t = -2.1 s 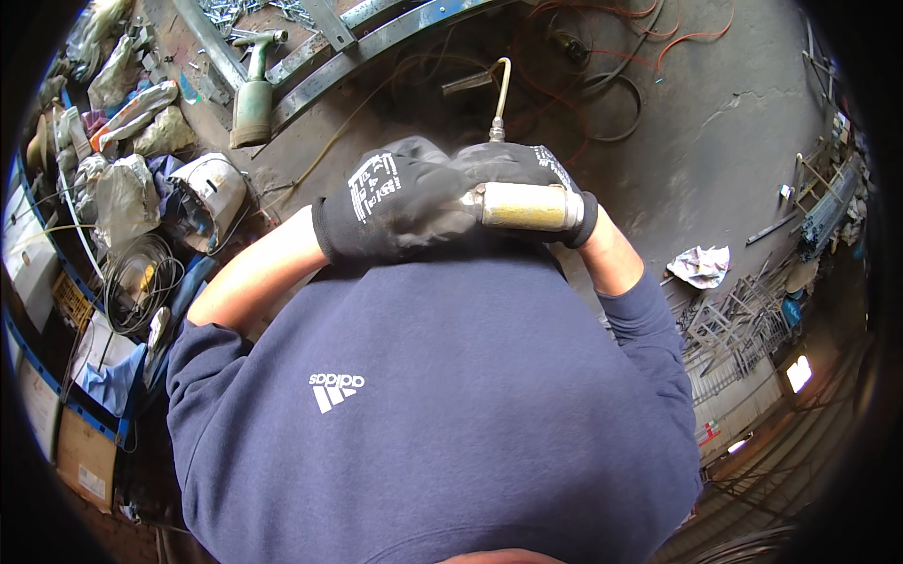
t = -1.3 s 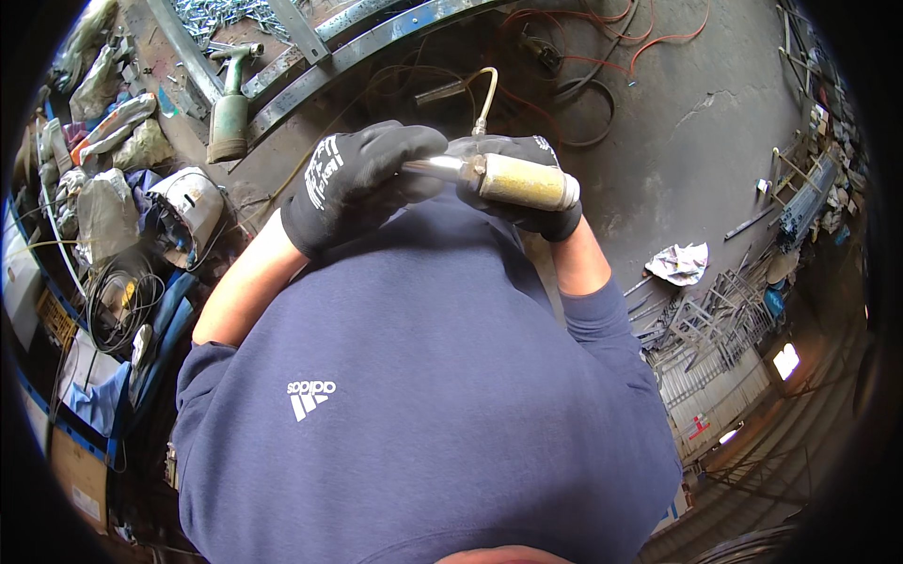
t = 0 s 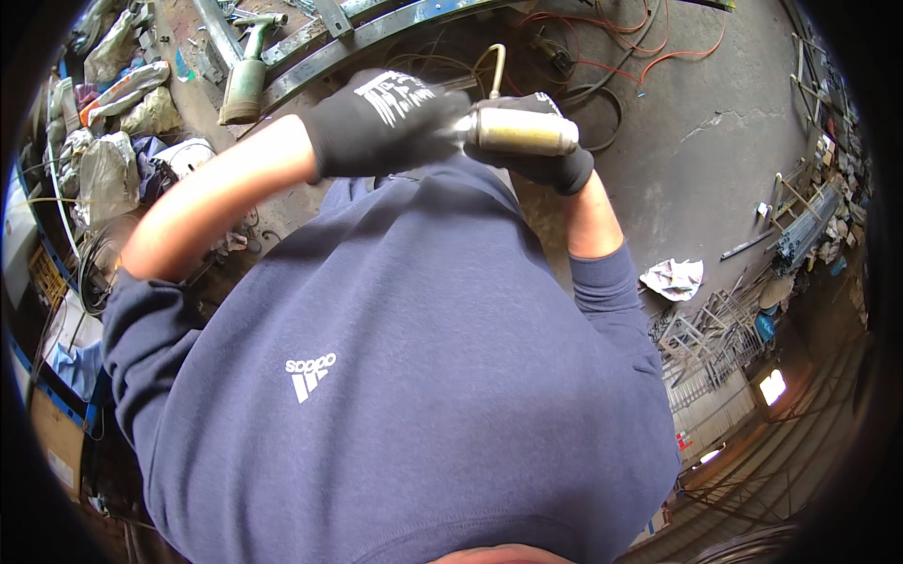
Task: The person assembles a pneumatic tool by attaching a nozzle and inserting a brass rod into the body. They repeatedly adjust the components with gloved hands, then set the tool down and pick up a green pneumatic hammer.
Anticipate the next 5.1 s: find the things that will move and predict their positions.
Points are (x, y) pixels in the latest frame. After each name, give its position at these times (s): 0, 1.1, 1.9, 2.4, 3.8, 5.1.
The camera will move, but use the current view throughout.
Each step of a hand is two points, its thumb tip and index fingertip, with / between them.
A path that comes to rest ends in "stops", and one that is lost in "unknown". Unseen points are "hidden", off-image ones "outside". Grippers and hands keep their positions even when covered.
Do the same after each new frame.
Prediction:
pneumatic rivet gun with yellowish body: (516, 131) (496, 112) (500, 98) (523, 97) (550, 127) (549, 117)
steel nozzle sleeve: (454, 128) (421, 114) (457, 86) (466, 75) (488, 106) (503, 105)
left hand: (465, 141)/(455, 130) (441, 150)/(441, 159) (453, 94)/(450, 82) (469, 89)/(484, 60) (470, 119)/(490, 80) (482, 105)/(498, 77)
right hand: (473, 158)/(467, 124) (471, 144)/(462, 116) (465, 125)/(461, 107) (483, 123)/(464, 94) (496, 145)/(488, 131) (484, 137)/(466, 116)

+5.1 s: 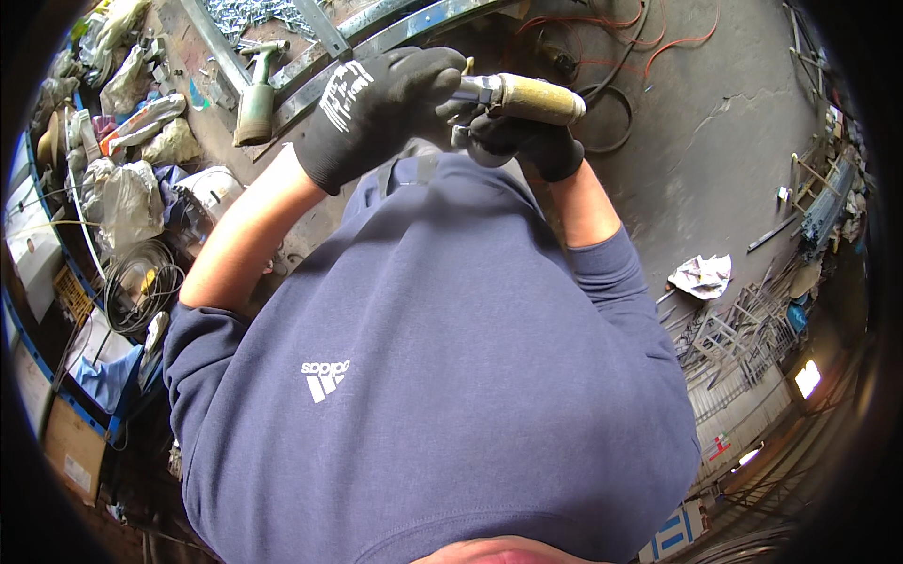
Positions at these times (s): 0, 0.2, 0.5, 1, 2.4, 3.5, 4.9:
pneumatic rivet gun with yellowish body: (531, 100) (534, 80) (517, 72) (524, 70) (571, 76) (567, 75) (614, 84)
steel nozzle sleeve: (474, 89) (471, 63) (445, 62) (451, 55) (526, 40) (559, 50) (562, 53)
left hand: (453, 90)/(468, 64) (440, 46)/(455, 31) (397, 31)/(425, 30) (388, 38)/(436, 25) outside outside (496, 19)/outside
right hand: (470, 127)/(451, 110) (475, 115)/(464, 102) (469, 105)/(455, 89) (485, 105)/(467, 84) (516, 63)/(511, 44) (540, 53)/(536, 56) (561, 92)/(542, 67)

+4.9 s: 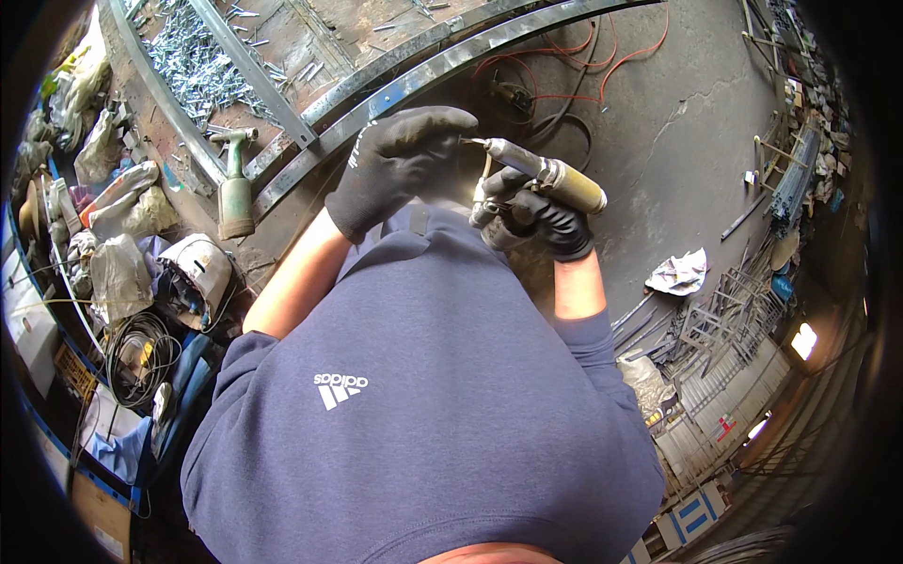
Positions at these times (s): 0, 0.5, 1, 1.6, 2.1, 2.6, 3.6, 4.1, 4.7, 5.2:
pneumatic rivet gun with yellowish body: (567, 183) (558, 169) (552, 161) (548, 162) (537, 163) (538, 164) (532, 162) (561, 169) (540, 167) (543, 172)
steel nozzle sleeve: (518, 158) (505, 137) (501, 124) (493, 128) (482, 131) (487, 131) (476, 130) (515, 133) (498, 128) (503, 132)
thin metal rivet: (476, 141) (474, 124) (459, 100) (450, 108) (448, 119) (455, 119) (447, 117) (476, 106) stops
left hand: (456, 149)/(471, 121) (471, 112)/(487, 98) (407, 61)/(476, 93) (408, 76)/(467, 97) (439, 103)/(462, 108) (449, 109)/(467, 109) (436, 111)/(439, 95) (478, 134)/(496, 84) (471, 115)/(484, 102) (472, 117)/(481, 109)
right hand: (518, 200)/(500, 173) (511, 174)/(502, 169) (499, 171)/(487, 148) (495, 172)/(482, 152) (486, 175)/(475, 156) (491, 165)/(476, 153) (482, 167)/(478, 164) (510, 176)/(502, 153) (489, 168)/(484, 158) (498, 181)/(487, 163)

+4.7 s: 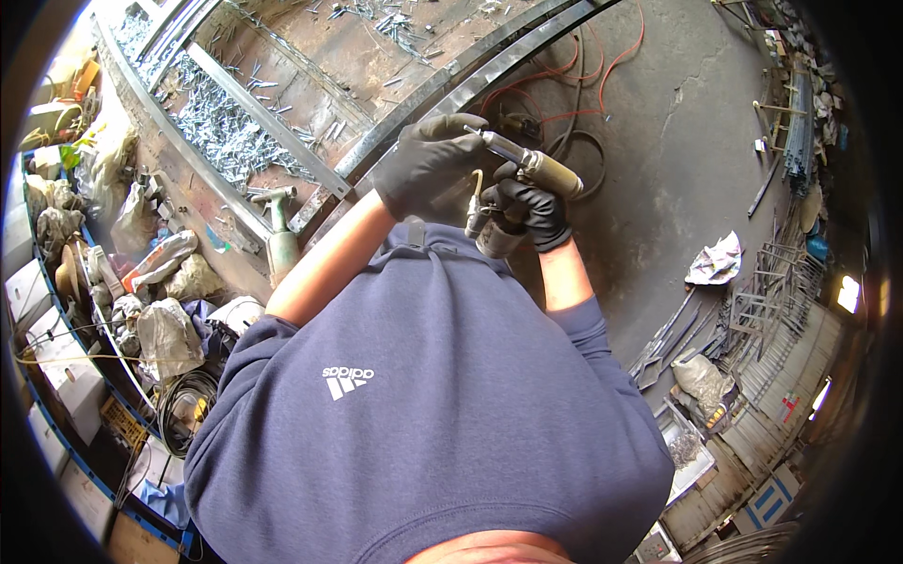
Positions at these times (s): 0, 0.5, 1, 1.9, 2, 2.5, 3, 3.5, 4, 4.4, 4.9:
pneumatic rivet gun with yellowish body: (547, 173) (551, 178) (565, 191) (542, 194) (541, 192) (511, 195) (507, 210) (488, 248) (512, 256) (549, 256) (558, 251)
steel nozzle sleeve: (505, 148) (510, 151) (523, 157) (515, 178) (513, 179) (478, 200) (473, 240) (431, 296) (436, 294) (459, 313) hidden
thin metal rivet: (473, 131) (478, 134) (444, 116) hidden hidden hidden hidden hidden hidden hidden hidden
left hand: (479, 139)/(487, 127) (480, 141)/(487, 134) (428, 107)/(443, 112) (503, 196)/(522, 170) (505, 200)/(512, 169) (485, 215)/(471, 191) (488, 243)/(476, 213) (436, 275)/(451, 292) (443, 292)/(444, 281) (449, 310)/(463, 288) (530, 290)/(529, 271)
right hand: (505, 184)/(499, 176) (515, 193)/(502, 180) (518, 197)/(507, 164) (503, 211)/(495, 186) (510, 205)/(498, 188) (491, 220)/(484, 203) (495, 242)/(482, 224) (473, 279)/(464, 266) (486, 288)/(467, 277) (521, 293)/(501, 281) (534, 282)/(518, 265)

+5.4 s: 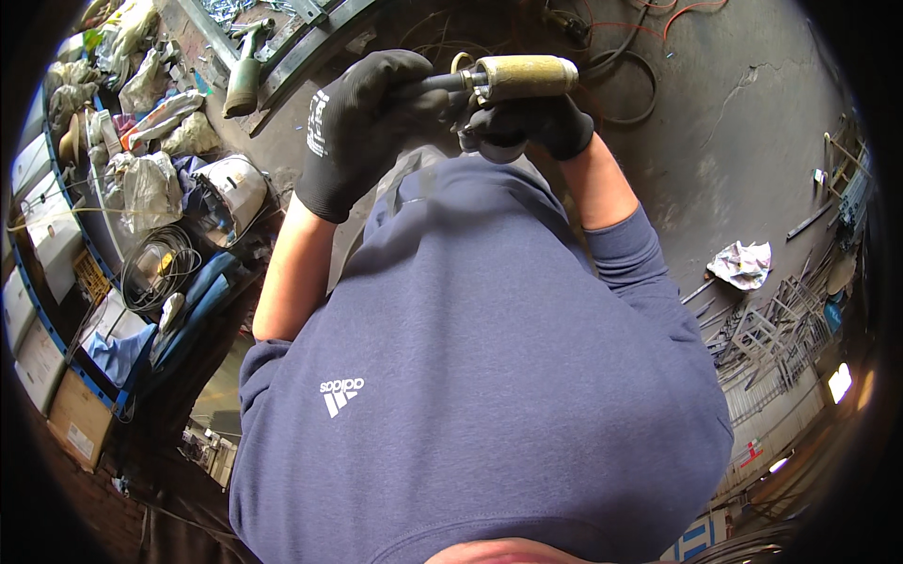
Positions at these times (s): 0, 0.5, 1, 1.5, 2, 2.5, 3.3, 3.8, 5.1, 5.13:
pneumatic rivet gun with yellowish body: (522, 78) (519, 80) (516, 83) (514, 86) (513, 89) (517, 91) (520, 94) (542, 100) (553, 114) (546, 115)
steel nozzle sleeve: hidden hidden hidden hidden hidden hidden (448, 110) (470, 119) (386, 166) (385, 167)
left hand: (437, 97)/(427, 73) (425, 102)/(427, 81) (421, 109)/(418, 86) (413, 103)/(414, 91) (421, 110)/(419, 97) (433, 97)/(452, 127) (432, 119)/(431, 110) (464, 115)/(462, 132) (295, 101)/(406, 73) (316, 114)/(404, 74)
right hand: (486, 123)/(468, 86) (482, 124)/(462, 98) (481, 128)/(465, 107) (476, 127)/(465, 104) (478, 129)/(469, 107) (483, 135)/(473, 107) (485, 138)/(474, 112) (499, 140)/(483, 105) (494, 153)/(482, 125) (492, 153)/(479, 126)

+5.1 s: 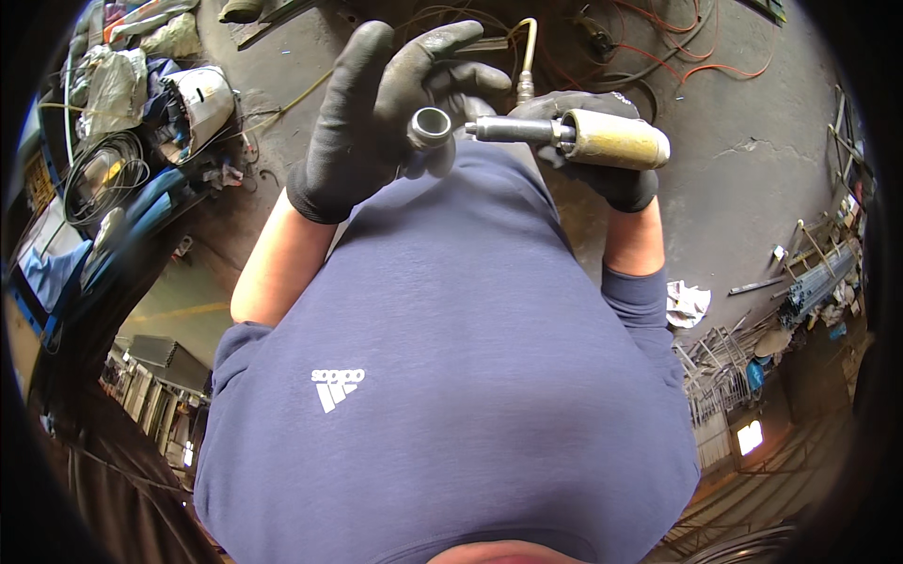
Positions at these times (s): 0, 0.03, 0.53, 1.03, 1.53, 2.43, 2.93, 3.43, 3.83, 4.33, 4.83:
pneumatic rivet gun with yellowish body: (610, 140) (603, 137) (558, 130) (561, 122) (569, 113) (571, 109) (561, 121) (568, 102) (580, 89) (450, 61) (311, 133)
steel nozzle sleeve: (430, 133) (429, 134) (439, 145) (479, 127) (486, 124) (509, 112) (481, 125) (485, 102) outside outside (354, 77)
left hand: (358, 14)/(481, 35) (379, 41)/(478, 34) (444, 162)/(485, 59) (494, 148)/(485, 132) (516, 138)/(518, 90) (481, 119)/(507, 83) (496, 131)/(482, 140) (508, 117)/(513, 81) (507, 113)/(497, 19) (483, 43)/outside (385, 110)/(391, 70)
right hand: (533, 153)/(531, 119) (532, 153)/(528, 119) (521, 161)/(513, 127) (511, 160)/(507, 131) (527, 158)/(517, 124) (516, 156)/(502, 130) (514, 145)/(511, 128) (520, 143)/(510, 116) (514, 72)/(498, 43) (481, 107)/outside (397, 68)/(370, 35)

